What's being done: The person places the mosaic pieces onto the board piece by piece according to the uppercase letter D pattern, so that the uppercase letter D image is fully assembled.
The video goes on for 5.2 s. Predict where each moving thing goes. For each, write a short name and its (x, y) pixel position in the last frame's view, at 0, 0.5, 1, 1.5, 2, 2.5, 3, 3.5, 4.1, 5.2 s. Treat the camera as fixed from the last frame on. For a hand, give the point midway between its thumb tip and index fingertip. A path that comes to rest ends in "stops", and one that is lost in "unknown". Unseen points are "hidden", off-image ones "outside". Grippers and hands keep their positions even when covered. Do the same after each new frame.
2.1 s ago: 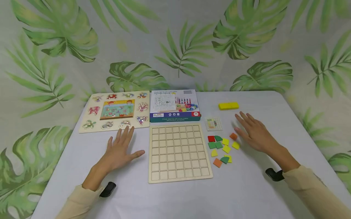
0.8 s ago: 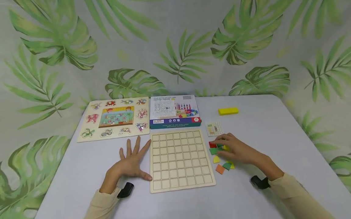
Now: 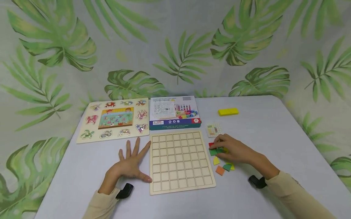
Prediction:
green square mosaic tile: (213, 152) (213, 152) (211, 151) (203, 148) (188, 147) (174, 144) (165, 145) stops
right hand: (214, 152) (214, 153) (212, 151) (204, 149) (188, 147) (174, 144) (166, 145) (164, 145) (186, 146) (216, 149)

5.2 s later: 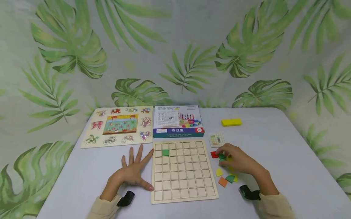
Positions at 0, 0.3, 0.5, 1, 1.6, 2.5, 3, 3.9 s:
green square mosaic tile: (222, 160) (223, 161) (223, 161) (223, 162) (223, 162) (214, 156) (197, 153) (174, 152)
right hand: (219, 158) (221, 159) (223, 161) (222, 162) (222, 163) (213, 157) (197, 153) (175, 152)

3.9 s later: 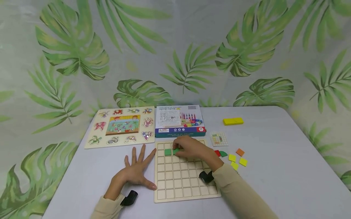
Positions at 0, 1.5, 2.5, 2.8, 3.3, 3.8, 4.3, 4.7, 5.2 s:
yellow square mosaic tile: (232, 158) (232, 158) (232, 158) (232, 158) (232, 158) (235, 158) (235, 157) (232, 153) (222, 152)
right hand: (177, 152) (196, 155) (225, 161) (229, 162) (235, 160) (235, 159) (235, 158) (233, 155) (224, 153)

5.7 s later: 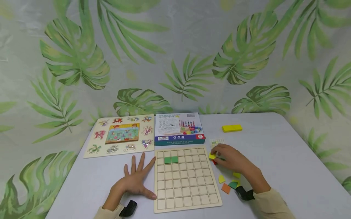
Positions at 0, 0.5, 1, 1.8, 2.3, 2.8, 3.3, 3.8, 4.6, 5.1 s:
yellow square mosaic tile: (212, 156) (203, 155) (194, 154) (182, 159) stops
right hand: (214, 157) (205, 156) (196, 155) (185, 159) (185, 159) (184, 160) (186, 160) (194, 162) (222, 169) (227, 170)

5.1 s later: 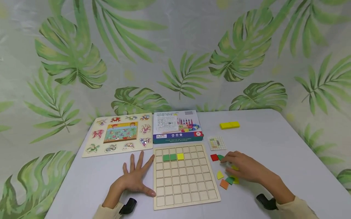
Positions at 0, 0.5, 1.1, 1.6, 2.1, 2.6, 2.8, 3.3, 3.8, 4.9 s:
yellow square mosaic tile: hidden hidden hidden (241, 166) (242, 165) (241, 165) (241, 164) (236, 162) (218, 157) (186, 161)
right hand: (225, 167) (227, 170) (229, 172) (234, 169) (238, 167) (239, 166) (239, 167) (235, 163) (219, 159) (186, 163)

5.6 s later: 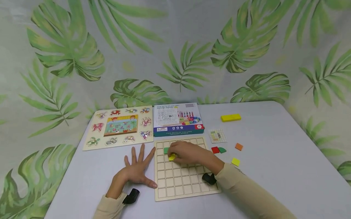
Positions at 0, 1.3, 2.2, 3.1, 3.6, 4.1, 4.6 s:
yellow square mosaic tile: (236, 162) (236, 162) hidden (236, 162) (233, 159) (212, 157) (183, 160)
right hand: (173, 159) (175, 161) (211, 163) (235, 164) (234, 160) (213, 157) (185, 162)

